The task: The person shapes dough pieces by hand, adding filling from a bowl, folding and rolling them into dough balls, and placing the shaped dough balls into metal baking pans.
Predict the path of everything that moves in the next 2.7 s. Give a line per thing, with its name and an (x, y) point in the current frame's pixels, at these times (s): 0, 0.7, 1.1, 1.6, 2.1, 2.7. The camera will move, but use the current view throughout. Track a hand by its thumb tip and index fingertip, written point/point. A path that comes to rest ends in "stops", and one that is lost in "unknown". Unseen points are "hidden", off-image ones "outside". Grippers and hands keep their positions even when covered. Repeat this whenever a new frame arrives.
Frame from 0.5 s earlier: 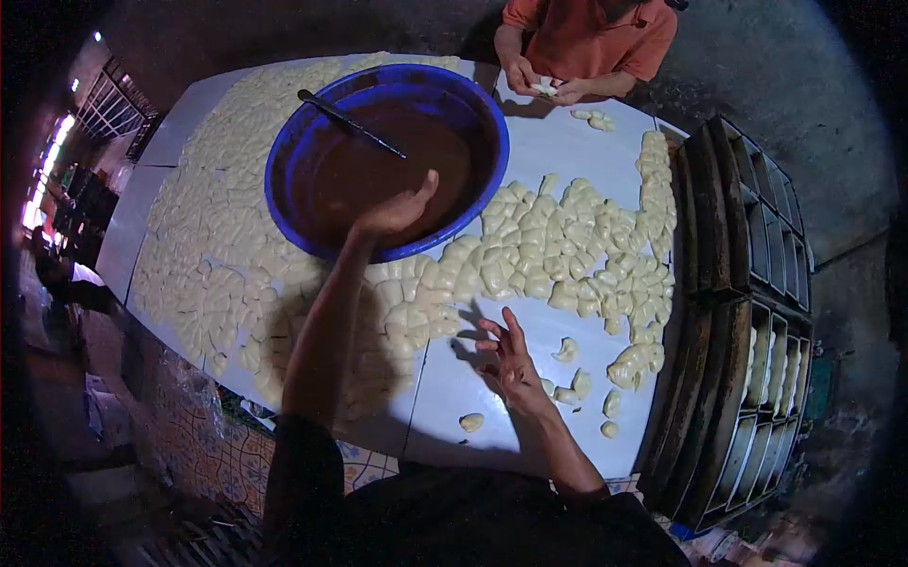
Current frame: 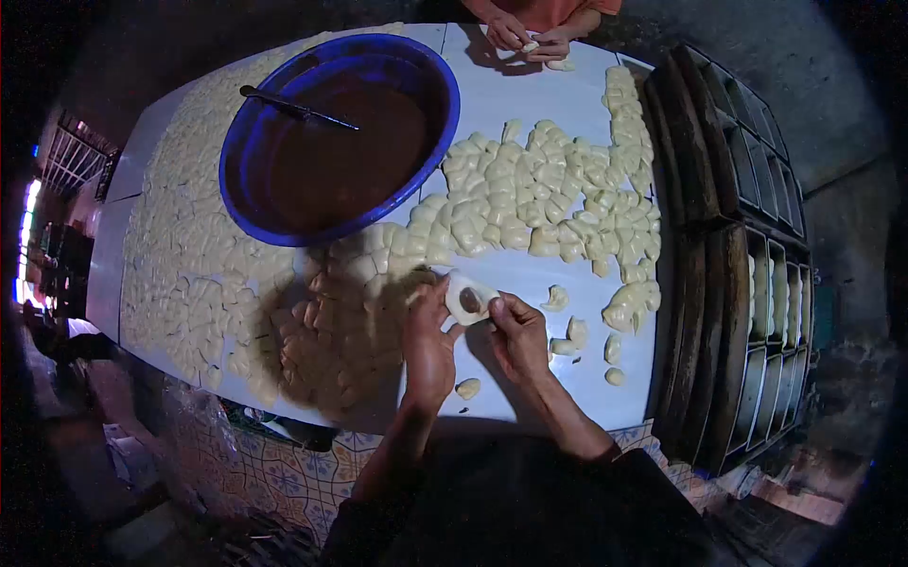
filled dough piece: (470, 299) (522, 374) (557, 397) (557, 397) (557, 397) (519, 402)
small oval dough roll: (577, 332) (577, 332) (558, 331) (577, 343) (583, 374) (587, 378)
left hand: (418, 285)/(448, 271) (544, 388)/(538, 362) (524, 355)/(518, 323) (574, 360)/(577, 334) (587, 390)/(594, 369) (544, 410)/(536, 427)
right hand: (497, 297)/(481, 295) (553, 386)/(570, 352) (566, 344)/(559, 321) (592, 355)/(590, 335) (591, 393)/(600, 367) (541, 437)/(545, 415)

